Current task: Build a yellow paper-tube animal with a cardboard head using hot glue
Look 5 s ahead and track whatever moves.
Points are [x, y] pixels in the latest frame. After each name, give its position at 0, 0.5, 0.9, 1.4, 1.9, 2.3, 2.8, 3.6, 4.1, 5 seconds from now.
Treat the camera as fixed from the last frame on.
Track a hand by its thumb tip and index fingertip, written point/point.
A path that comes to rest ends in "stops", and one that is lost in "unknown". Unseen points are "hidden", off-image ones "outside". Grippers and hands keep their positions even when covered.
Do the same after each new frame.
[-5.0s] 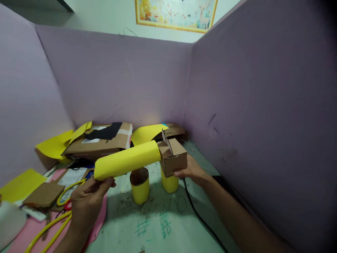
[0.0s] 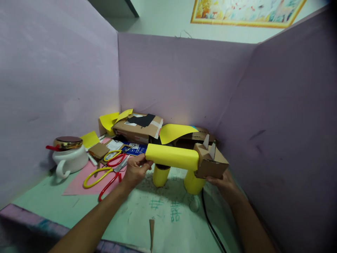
long yellow paper tube: [172, 157] [172, 156] [173, 156] [173, 156] [147, 143] [147, 144] [149, 151] [148, 157] stops
cardboard head on yellow tube: [206, 167] [207, 167] [207, 167] [208, 167] [214, 154] [200, 142] [184, 140] [183, 139] [182, 137] [213, 176]
left hand: [152, 162]/[152, 164] [153, 161]/[152, 163] [154, 161]/[154, 163] [154, 161]/[154, 164] [138, 151]/[136, 153] [138, 151]/[136, 156] [139, 156]/[137, 157] [159, 176]/[154, 158] [163, 179]/[158, 162] unknown
right hand: [207, 177]/[205, 163] [207, 177]/[204, 163] [208, 176]/[206, 153] [208, 176]/[207, 150] [218, 162]/[210, 154] [200, 147]/[200, 137] [181, 144]/[188, 135] [178, 140]/[192, 134] [179, 143]/[187, 131] [233, 183]/[213, 166]

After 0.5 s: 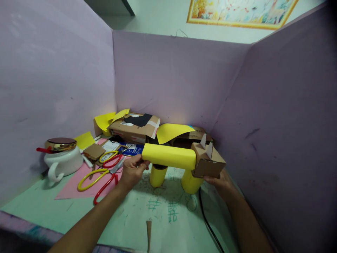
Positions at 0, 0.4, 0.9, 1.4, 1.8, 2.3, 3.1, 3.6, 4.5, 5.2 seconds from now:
long yellow paper tube: [169, 156] [169, 156] [169, 156] [143, 142] [144, 143] [146, 150] [145, 156] stops
cardboard head on yellow tube: [204, 166] [204, 166] [204, 166] [210, 153] [197, 141] [180, 140] [179, 138] [179, 137] [210, 176] [204, 166]
left hand: [149, 162]/[149, 163] [150, 161]/[150, 163] [151, 162]/[150, 164] [134, 151]/[132, 154] [134, 152]/[132, 157] [136, 157]/[134, 158] [155, 177]/[150, 158] [159, 179]/[154, 163] unknown
right hand: [204, 176]/[201, 163] [204, 175]/[202, 152] [204, 176]/[203, 150] [214, 161]/[206, 153] [196, 147]/[196, 137] [178, 144]/[185, 134] [175, 140]/[188, 133] [176, 143]/[183, 131] [228, 182]/[209, 165] [209, 171]/[203, 156]

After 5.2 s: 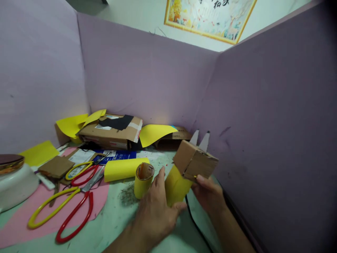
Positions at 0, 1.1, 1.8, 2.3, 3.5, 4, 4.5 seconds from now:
cardboard head on yellow tube: [190, 169] [173, 155] [172, 160] [168, 161] hidden [173, 163] [175, 164]
short yellow paper tube: [144, 180] [141, 175] [140, 174] [133, 174] [136, 171] [135, 172] [135, 175]
left hand: [177, 202]/[166, 171] [141, 181]/[133, 158] [141, 182]/[131, 161] [137, 180]/[128, 160] [137, 184]/[133, 164] [136, 186]/[133, 164] [117, 184]/[121, 170]
right hand: [195, 175]/[188, 158] [172, 166]/[173, 149] [162, 174]/[165, 159] [159, 176]/[162, 166] unknown

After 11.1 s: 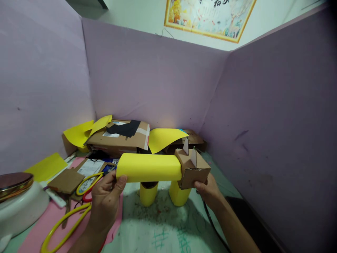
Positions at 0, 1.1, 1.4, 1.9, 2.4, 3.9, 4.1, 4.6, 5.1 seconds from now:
long yellow paper tube: [149, 168] [126, 160] [127, 160] [186, 241] outside [192, 237] [194, 238] outside [199, 234]
cardboard head on yellow tube: [190, 174] [183, 155] [174, 154] [178, 157] stops
left hand: [126, 175]/[126, 172] [106, 169]/[109, 158] [110, 170]/[110, 157] unknown
right hand: [194, 183]/[188, 169] [182, 160]/[191, 145] [171, 158]/[183, 144] [183, 217]/[167, 182] outside/[188, 231] outside/[182, 225] unknown

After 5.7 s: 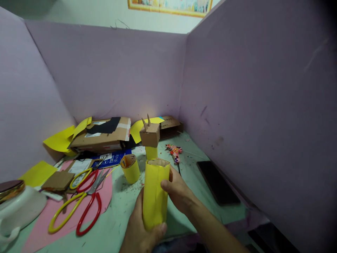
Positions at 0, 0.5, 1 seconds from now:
long yellow paper tube: [156, 194] [163, 190] [169, 186]
left hand: [165, 220]/[150, 185] [134, 200]/[133, 180] [86, 210]/[87, 203]
right hand: [156, 185]/[155, 164] [168, 170]/[162, 169] [174, 167]/[166, 166]

